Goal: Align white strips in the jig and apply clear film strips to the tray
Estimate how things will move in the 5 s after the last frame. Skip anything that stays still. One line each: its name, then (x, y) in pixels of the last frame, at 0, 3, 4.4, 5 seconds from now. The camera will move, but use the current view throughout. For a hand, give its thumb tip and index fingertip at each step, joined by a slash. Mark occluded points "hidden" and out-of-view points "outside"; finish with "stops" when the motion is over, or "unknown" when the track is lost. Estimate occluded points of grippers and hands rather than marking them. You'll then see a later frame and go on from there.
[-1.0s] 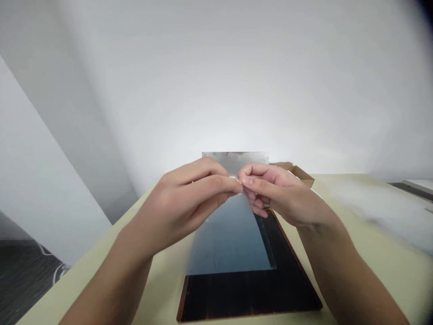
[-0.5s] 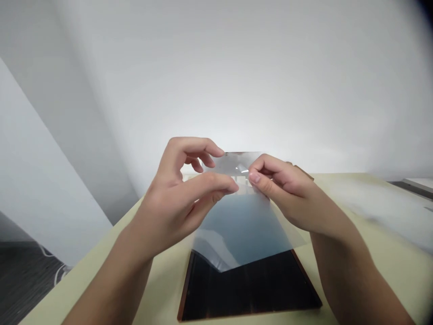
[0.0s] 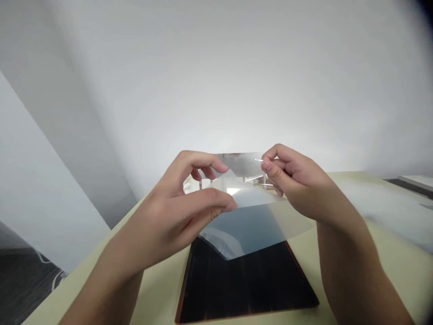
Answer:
translucent film strip: (215, 238) (205, 256) (208, 241) (201, 244)
left hand: (219, 199)/(234, 208) (200, 236)/(207, 233) (200, 230)/(206, 223) (200, 231)/(205, 224)

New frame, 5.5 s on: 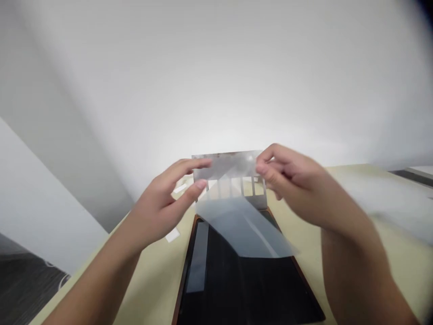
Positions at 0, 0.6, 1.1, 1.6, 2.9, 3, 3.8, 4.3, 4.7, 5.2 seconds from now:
clear backing sheet: (244, 212) (216, 217) (218, 225) (219, 225) (214, 229) (214, 226) (215, 225) (233, 235) (277, 237) (289, 231)
translucent film strip: hidden hidden hidden hidden hidden hidden hidden (193, 258) (227, 265) (244, 259)
translucent film strip: hidden hidden hidden hidden hidden hidden hidden (212, 244) (247, 251) (267, 249)
left hand: (206, 189)/(211, 170) (219, 187)/(221, 191) (226, 195)/(231, 201) (226, 195)/(231, 200) (220, 189)/(230, 193) (221, 189)/(231, 192) (217, 191)/(229, 195) (209, 182)/(218, 188) (212, 204)/(230, 217) (212, 216)/(233, 232)
right hand: (266, 165)/(269, 176) (234, 182)/(235, 186) (232, 193)/(237, 201) (231, 192)/(236, 201) (230, 185)/(234, 194) (230, 185)/(234, 195) (236, 176)/(233, 180) (260, 181)/(274, 207) (283, 173)/(301, 202) (299, 168)/(303, 191)

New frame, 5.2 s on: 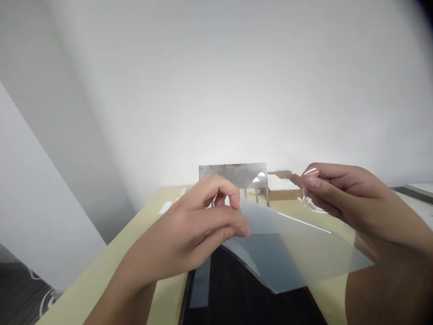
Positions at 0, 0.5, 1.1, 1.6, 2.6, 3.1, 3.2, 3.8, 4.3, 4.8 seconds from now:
clear backing sheet: (298, 235) (289, 219) (288, 210) (309, 238) (337, 277) stops
translucent film strip: (257, 262) (255, 260) (257, 265) (225, 290) (245, 283) (231, 277) (230, 276) (223, 267) stops
translucent film strip: (277, 253) (279, 250) (267, 236) (247, 288) (256, 274) (244, 267) (243, 272) (239, 268) stops
left hand: (226, 222)/(246, 237) (216, 225)/(234, 246) (185, 234)/(193, 263) (181, 216)/(179, 234) (223, 219)/(218, 222) (227, 264)/(224, 251) (231, 272)/(227, 254) (231, 290)/(229, 243) (228, 297)/(230, 244) (227, 283)/(228, 246)
right hand: (304, 180)/(307, 202) (297, 173)/(300, 189) (305, 160)/(305, 173) unknown

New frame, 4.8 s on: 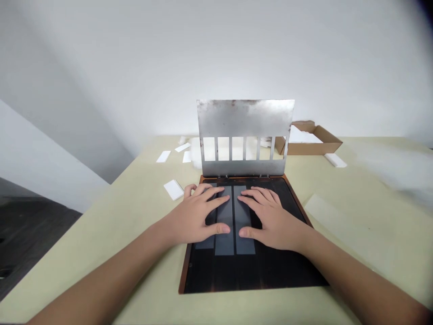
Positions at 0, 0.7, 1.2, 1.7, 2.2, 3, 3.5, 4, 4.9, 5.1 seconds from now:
clear backing sheet: (348, 232) (348, 232) (348, 232) (348, 232) (348, 232) (348, 232) (363, 228) (357, 204) hidden hidden
translucent film strip: (225, 220) (225, 218) (225, 217) (225, 216) (220, 228) stops
translucent film strip: (244, 220) (242, 219) (242, 215) (242, 215) (242, 234) stops
left hand: (230, 231)/(231, 198) (223, 207)/(225, 194) (222, 205)/(224, 191) (222, 205)/(224, 191) (220, 203)/(224, 190) (217, 192)/(222, 184) (222, 166)/(229, 159) unknown
right hand: (238, 231)/(238, 199) (241, 217)/(240, 197) (241, 218)/(240, 195) (241, 218)/(241, 196) (274, 188)/(266, 169) (325, 212)/(308, 187) (323, 217)/(309, 194) (332, 184)/(341, 183) (261, 128)/(260, 151) (266, 127)/(265, 147)

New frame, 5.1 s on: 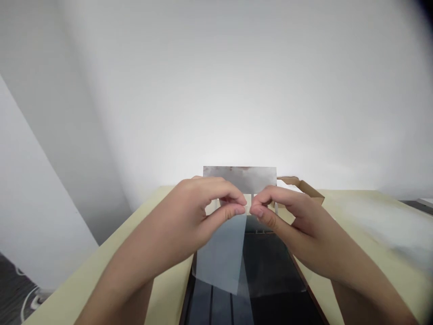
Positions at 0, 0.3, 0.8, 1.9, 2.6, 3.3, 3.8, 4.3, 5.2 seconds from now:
clear backing sheet: (249, 253) (257, 263) (272, 287) (273, 300) hidden (270, 279) outside outside hidden
translucent film strip: hidden hidden hidden hidden (238, 282) outside hidden hidden outside
translucent film strip: hidden hidden hidden hidden (247, 236) (225, 291) hidden hidden (292, 323)
left hand: (240, 207)/(247, 214) (246, 206)/(254, 216) (251, 210)/(256, 215) (244, 217)/(271, 228) (220, 206)/(243, 229) (121, 228)/(120, 254) unknown
right hand: (254, 212)/(255, 222) (258, 209)/(257, 223) (261, 209)/(261, 223) (269, 211)/(268, 227) (295, 201)/(286, 210) (258, 190)/(259, 200) (397, 213)/(396, 219) outside (268, 271)/(268, 272)

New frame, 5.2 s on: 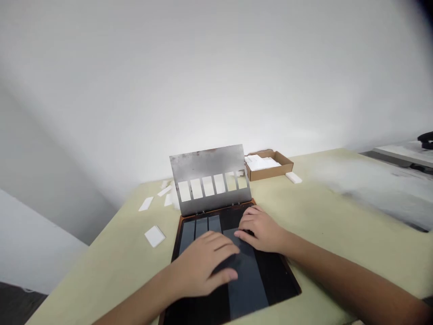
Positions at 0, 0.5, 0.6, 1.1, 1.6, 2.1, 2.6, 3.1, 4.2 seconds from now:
translucent film strip: (238, 275) (240, 261) (238, 258) (238, 255) (235, 253) (235, 254) (234, 252) (233, 245) (232, 244)
translucent film strip: (253, 269) (254, 256) (253, 253) (251, 249) (250, 245) (250, 244) (248, 241) stops
left hand: (239, 282)/(243, 258) (240, 251)/(235, 226) (242, 256)/(234, 222) (245, 265)/(234, 223) (241, 258)/(234, 221) (234, 241)/(233, 221) (231, 235)/(229, 219) (229, 231)/(227, 215) (218, 226)/(219, 219)
right hand: (237, 236)/(239, 237) (241, 239)/(234, 220) (242, 247)/(234, 218) unknown

